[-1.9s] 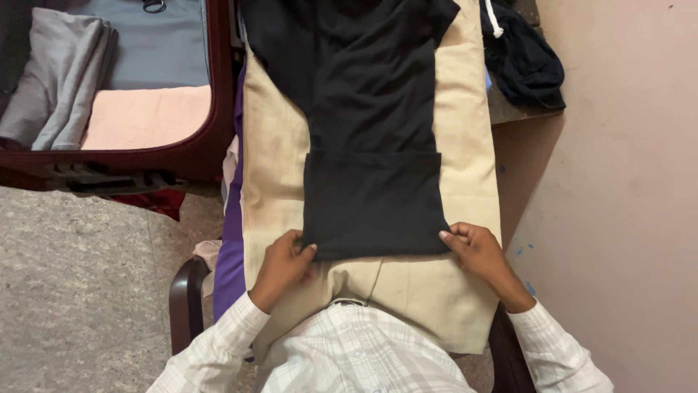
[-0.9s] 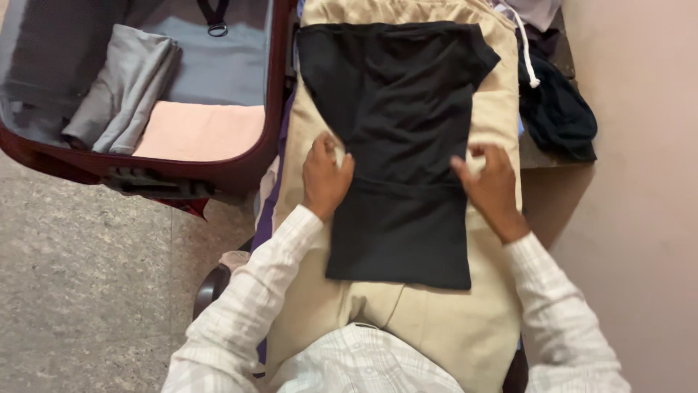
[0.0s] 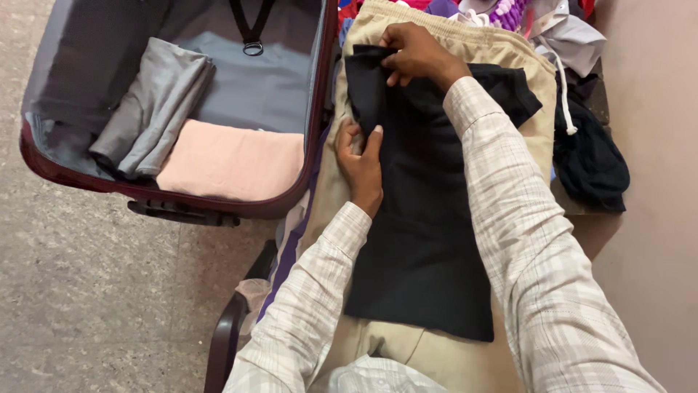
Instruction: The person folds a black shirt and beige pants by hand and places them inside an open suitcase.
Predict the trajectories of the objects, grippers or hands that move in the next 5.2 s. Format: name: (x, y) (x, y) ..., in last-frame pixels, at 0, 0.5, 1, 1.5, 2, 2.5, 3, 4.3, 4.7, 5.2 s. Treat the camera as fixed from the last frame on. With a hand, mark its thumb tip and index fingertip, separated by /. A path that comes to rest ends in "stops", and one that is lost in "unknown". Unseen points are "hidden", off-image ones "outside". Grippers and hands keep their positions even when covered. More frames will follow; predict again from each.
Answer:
black shirt: (423, 191) (425, 192) (423, 193) (413, 193) (440, 196) (450, 195) (446, 193) (432, 193) (430, 195) (433, 216)
left hand: (378, 128)/(367, 126) (363, 126)/(361, 128) (351, 138)/(350, 136) (353, 143)/(346, 133) (384, 153)/(373, 134) (435, 188)/(445, 182) (405, 172)/(410, 164) (420, 134)/(417, 105) (439, 96)/(432, 58) (409, 137)/(416, 124)
right hand: (384, 63)/(382, 52) (381, 71)/(377, 61) (362, 70)/(361, 57) (347, 73)/(348, 58) (420, 62)/(407, 58) (472, 122)/(472, 123) (479, 132)/(480, 124) (500, 116)/(536, 90) (501, 108)/(521, 91) (512, 167)/(517, 147)

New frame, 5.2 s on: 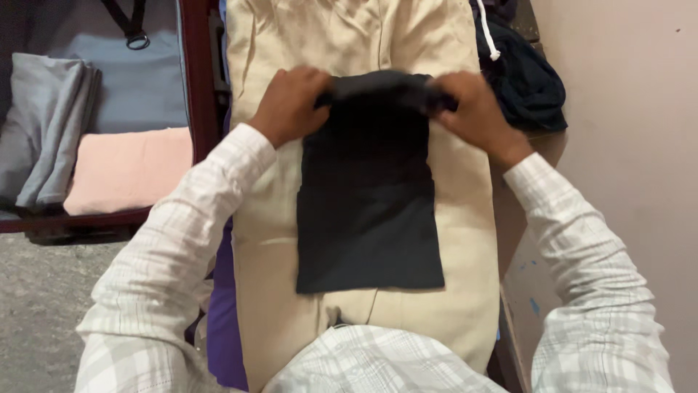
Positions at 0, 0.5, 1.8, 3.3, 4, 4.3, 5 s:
black shirt: (369, 180) (369, 191) (373, 223) (373, 229) (366, 201) (371, 198) (359, 164)
left hand: (323, 106)/(325, 91) (319, 115)/(319, 90) (322, 233)/(331, 219) (319, 197)/(299, 198) (310, 165)/(292, 157) (301, 161)/(283, 151) (306, 169)/(275, 141)
right hand: (430, 111)/(428, 89) (409, 160)/(404, 140) (441, 218)/(429, 200) (422, 183)/(441, 175) (418, 162)/(437, 152) (431, 156)/(447, 146) (413, 138)/(437, 125)

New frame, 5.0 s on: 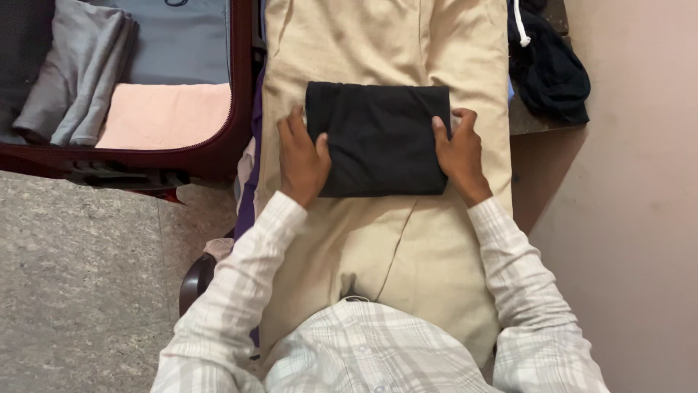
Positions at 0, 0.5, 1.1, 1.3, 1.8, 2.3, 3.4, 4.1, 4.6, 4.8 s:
black shirt: (378, 140) (380, 139) (382, 141) (375, 139) (375, 139) (375, 139) (406, 125) (377, 118) stops
left hand: (327, 140)/(301, 108) (331, 191)/(311, 187) (368, 154)/(366, 118) (369, 146)/(350, 98) (361, 135)/(347, 91) (348, 137)/(321, 90) (327, 124)/(329, 88) (322, 67)/(301, 51) (364, 157)/(343, 105) (358, 177)/(350, 128)
right hand: (432, 120)/(457, 109) (435, 180)/(450, 183) (419, 136)/(431, 106) (394, 136)/(412, 96) (384, 129)/(402, 91) (405, 124)/(431, 88) (484, 117)/(493, 91) (433, 79)/(447, 74) (410, 136)/(426, 99) (417, 152)/(433, 116)

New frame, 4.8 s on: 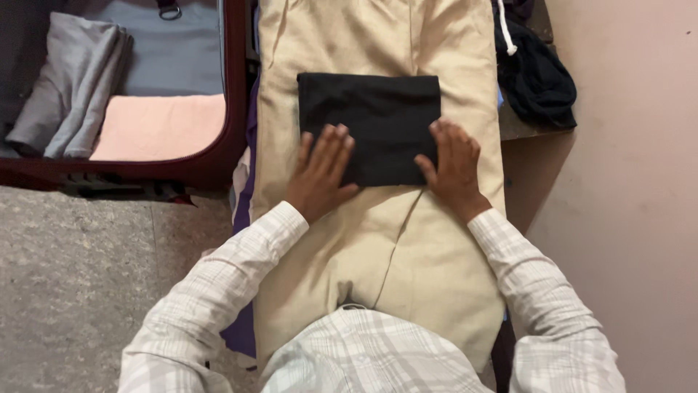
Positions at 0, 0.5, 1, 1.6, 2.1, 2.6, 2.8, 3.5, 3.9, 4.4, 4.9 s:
black shirt: (371, 129) (371, 129) (371, 129) (371, 129) (371, 129) (371, 129) (374, 134) (377, 153) (371, 156) (209, 42) (148, 11)
left hand: (356, 185)/(348, 136) (346, 170)/(360, 145) (324, 188)/(337, 145) (351, 129)/(328, 82) (368, 149)/(357, 106) (345, 187)/(325, 148) (371, 211)/(375, 203) (349, 143)/(376, 132) (326, 149)/(368, 132) (86, 65)/(131, 38) outside
right hand: (414, 161)/(430, 125) (419, 158)/(407, 137) (462, 164)/(448, 141) (397, 123)/(419, 86) (371, 152)/(378, 115) (410, 181)/(419, 143) (401, 183)/(393, 158) (423, 201)/(434, 169) (440, 158)/(431, 135) outside unknown

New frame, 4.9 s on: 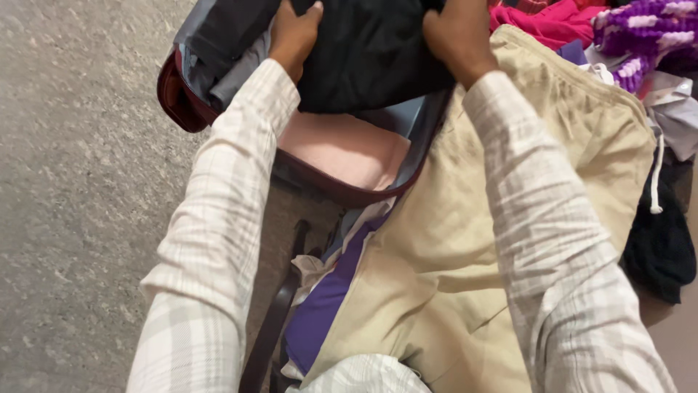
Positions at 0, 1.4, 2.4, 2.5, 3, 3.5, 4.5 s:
black shirt: (371, 49) (385, 80) (377, 75) (377, 77) stops
beige drawstring pants: (474, 224) (474, 224) (474, 224) (474, 224) (474, 224) (474, 224) (461, 207)
left hand: (321, 8)/outside (370, 87)/(369, 49) (344, 82)/(341, 40) (347, 82)/(342, 39) (348, 29)/outside (441, 327)/(469, 298) (489, 308)/(484, 273)

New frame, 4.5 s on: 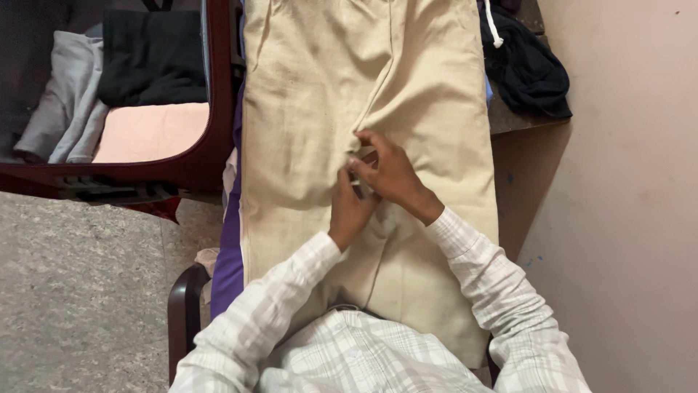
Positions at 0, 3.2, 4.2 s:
beige drawstring pants: (369, 126) (316, 137) (310, 178)
left hand: (376, 189)/(358, 162) outside (342, 248)/(332, 208)
right hand: (355, 161)/(360, 136) (279, 294)/(246, 281) (313, 37)/(316, 39)

